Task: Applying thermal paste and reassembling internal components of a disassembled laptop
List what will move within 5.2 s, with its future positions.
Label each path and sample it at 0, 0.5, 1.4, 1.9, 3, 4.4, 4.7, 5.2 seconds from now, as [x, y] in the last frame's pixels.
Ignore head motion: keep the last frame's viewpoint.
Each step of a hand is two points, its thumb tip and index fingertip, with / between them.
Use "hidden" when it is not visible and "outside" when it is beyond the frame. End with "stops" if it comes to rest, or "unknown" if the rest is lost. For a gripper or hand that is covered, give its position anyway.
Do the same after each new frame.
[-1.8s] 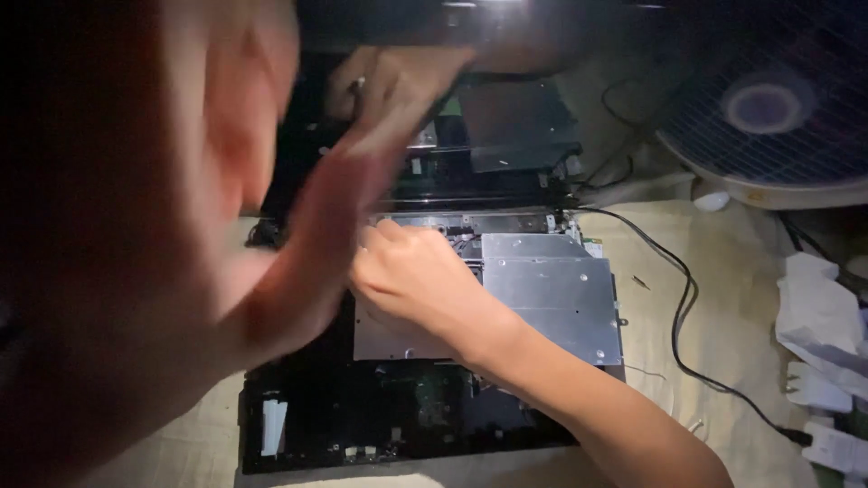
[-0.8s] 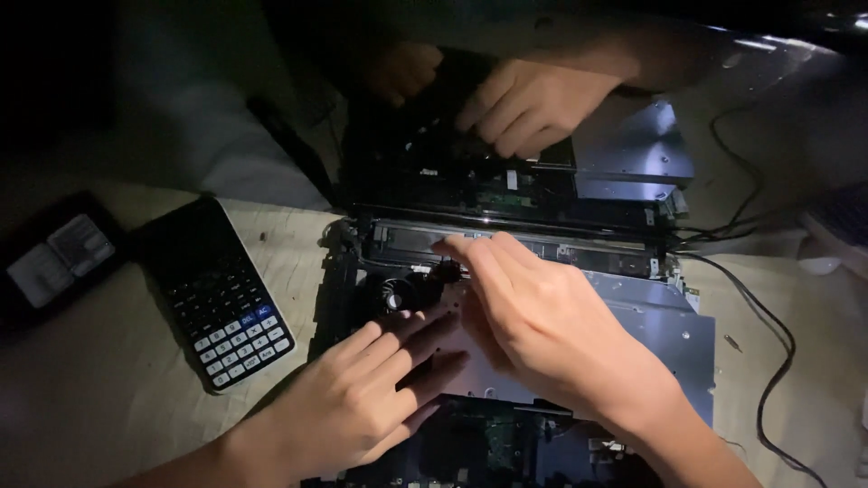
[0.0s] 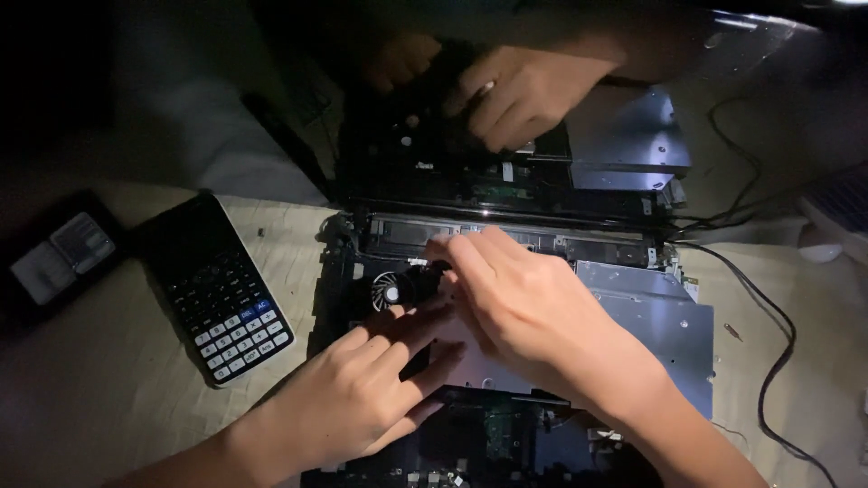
small white screwdriver: hidden hidden [561, 379] [539, 389] hidden hidden hidden hidden
left hand: [418, 413]/[418, 392] [415, 412]/[431, 384] [424, 398]/[471, 371] [421, 398]/[472, 371] [424, 401]/[469, 371] [419, 400]/[446, 380] [418, 402]/[459, 378] [420, 405]/[469, 374]
right hand: [458, 285]/[449, 258] [456, 278]/[448, 244] [542, 367]/[549, 368] [509, 385]/[524, 388] [495, 393]/[490, 368] [483, 416]/[456, 373] [487, 419]/[464, 387] [488, 399]/[477, 366]

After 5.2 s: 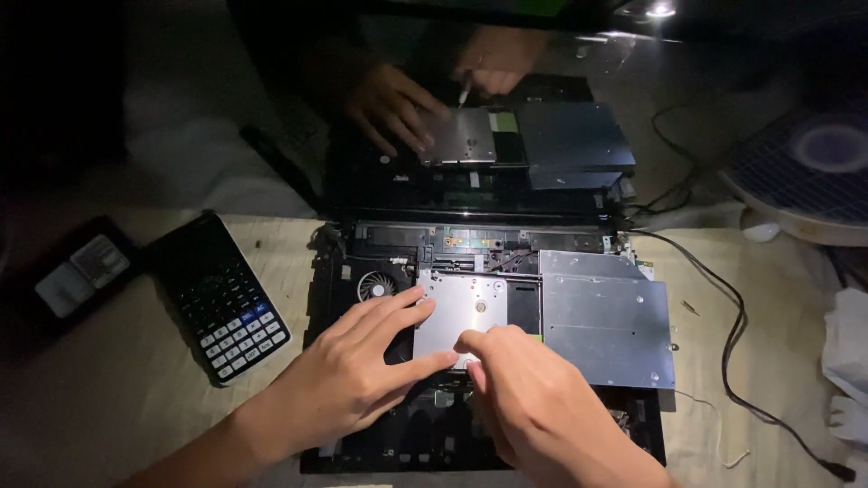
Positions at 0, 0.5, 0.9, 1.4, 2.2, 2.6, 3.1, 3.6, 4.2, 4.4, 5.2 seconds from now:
small white screwdriver: hidden hidden [469, 360] [481, 364] hidden hidden [492, 364] [492, 367] [481, 354] [473, 361] [462, 363]
right hand: [468, 370]/[457, 340] [472, 371]/[471, 336] [479, 370]/[473, 340] [483, 373]/[476, 349] [485, 376]/[471, 359] [490, 373]/[470, 346] [495, 378]/[471, 343] [505, 388]/[488, 367] [492, 377]/[481, 345] [483, 378]/[487, 360] [486, 382]/[481, 362]

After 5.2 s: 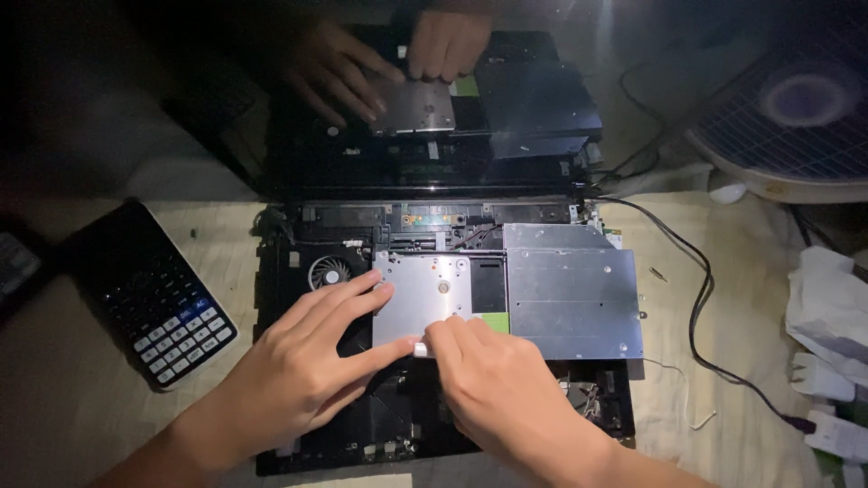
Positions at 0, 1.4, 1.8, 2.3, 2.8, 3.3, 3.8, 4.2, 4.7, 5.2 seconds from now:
small white screwdriver: [423, 350] [583, 195] [590, 203] [412, 272] [406, 272] [399, 282] hidden hidden hidden hidden
left hand: [368, 377]/[410, 341] [363, 379]/[414, 343] [362, 377]/[412, 341] [369, 383]/[395, 354] [368, 383]/[385, 364] [368, 386]/[379, 368] [366, 383]/[402, 343] [363, 388]/[404, 350] [370, 385]/[413, 349] [372, 380]/[414, 350]
right hand: [450, 367]/[442, 348] [571, 209]/[573, 201] [559, 205]/[564, 204] [390, 290]/[402, 280] [380, 290]/[394, 280] [386, 306]/[391, 285] [377, 314]/[373, 249] [371, 305]/[384, 276] [373, 321]/[383, 285] [367, 326]/[354, 269]

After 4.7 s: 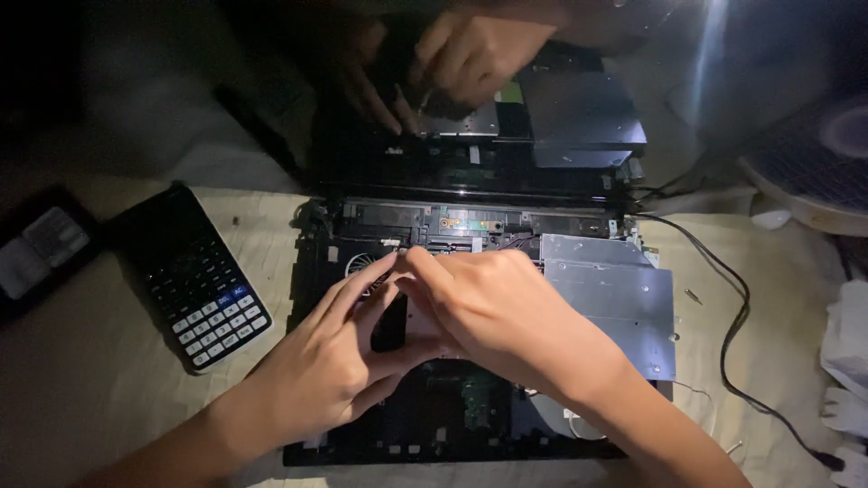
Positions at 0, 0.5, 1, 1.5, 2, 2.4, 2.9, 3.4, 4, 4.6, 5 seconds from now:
right hand: [411, 313]/[425, 277] [406, 317]/[399, 259] [426, 308]/[407, 268] [417, 301]/[426, 269] [409, 305]/[408, 237] [410, 302]/[405, 245] [419, 316]/[409, 237] [427, 304]/[409, 255] [426, 299]/[411, 248] [417, 305]/[402, 243] [423, 291]/[401, 236]

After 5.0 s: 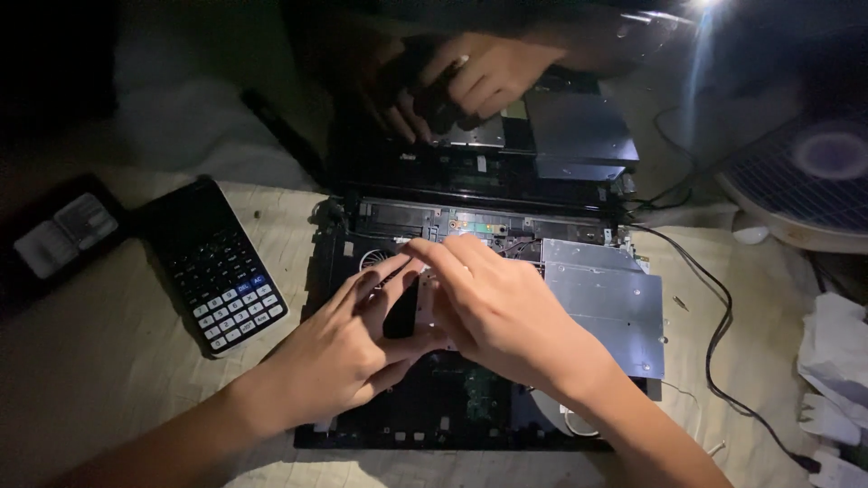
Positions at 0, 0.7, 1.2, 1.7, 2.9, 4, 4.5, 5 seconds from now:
small white screwdriver: hidden hidden hidden hidden hidden [565, 256] [482, 247] [457, 253]
left hand: [409, 363]/[445, 342] [405, 367]/[455, 342] [405, 370]/[421, 352] [406, 372]/[411, 358] [405, 371]/[455, 341] [404, 372]/[455, 340] [400, 377]/[437, 349] [399, 376]/[438, 348]
right hand: [431, 292]/[413, 238] [428, 298]/[416, 239] [462, 279]/[452, 274] [424, 344]/[429, 279] [625, 236]/[622, 238] [563, 273]/[573, 264] [461, 256]/[468, 248] [460, 261]/[464, 251]

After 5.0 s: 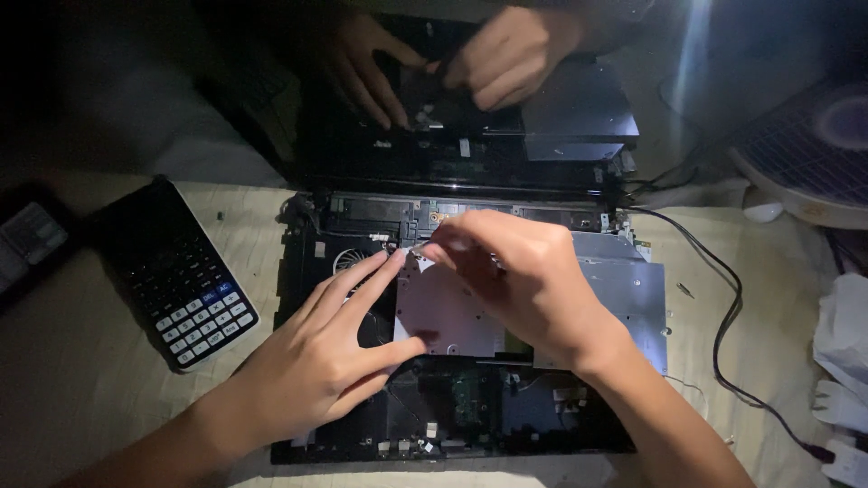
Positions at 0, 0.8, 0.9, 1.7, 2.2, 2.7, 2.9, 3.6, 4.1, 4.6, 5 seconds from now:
small white screwdriver: [437, 245] hidden hidden [401, 225] [338, 221] [338, 221] hidden hidden hidden hidden hidden
left hand: [384, 376]/[423, 345] [384, 377]/[421, 349] [386, 377]/[422, 348] [384, 373]/[429, 347] [386, 375]/[430, 338] [389, 313]/[402, 286] [394, 253]/[395, 246] [391, 252]/[406, 245] [399, 251]/[401, 243] [402, 254]/[404, 245] [407, 255]/[408, 245]
right hand: [439, 255]/[442, 244] [424, 249]/[423, 227] [410, 242]/[410, 218] [421, 255]/[406, 192] [468, 307]/[457, 277] [446, 344]/[431, 305] stops

